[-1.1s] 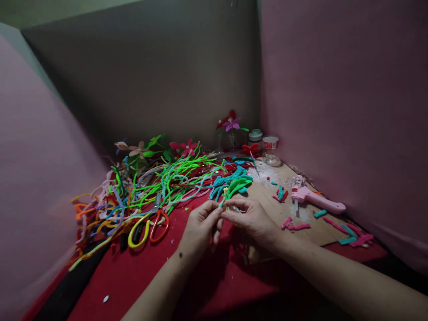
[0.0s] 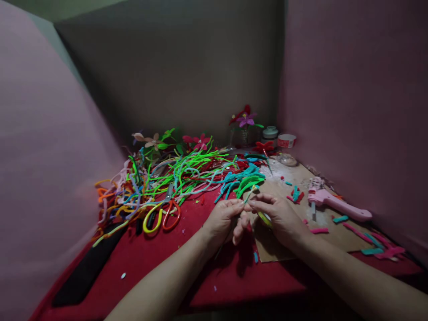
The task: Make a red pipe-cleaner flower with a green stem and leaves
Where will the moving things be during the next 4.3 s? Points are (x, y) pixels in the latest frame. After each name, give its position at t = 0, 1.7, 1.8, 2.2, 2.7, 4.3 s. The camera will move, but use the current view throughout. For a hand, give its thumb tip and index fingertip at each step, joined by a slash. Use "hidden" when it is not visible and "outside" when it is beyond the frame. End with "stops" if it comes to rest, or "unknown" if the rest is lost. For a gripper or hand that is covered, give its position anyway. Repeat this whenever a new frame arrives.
red and yellow handled scissors: (166, 210) (215, 253) (217, 252) (226, 248) (232, 245) hidden
thin wire flower stem with yellow tip: (243, 206) (245, 213) (245, 213) (246, 212) (247, 211) (238, 225)
left hand: (245, 203)/(251, 211) (221, 296)/(222, 299) unknown
right hand: (249, 203)/(250, 207) (250, 198)/(245, 200) (250, 195)/(243, 200) (248, 193)/(243, 199) (250, 191)/(243, 196) (248, 194)/(245, 200)

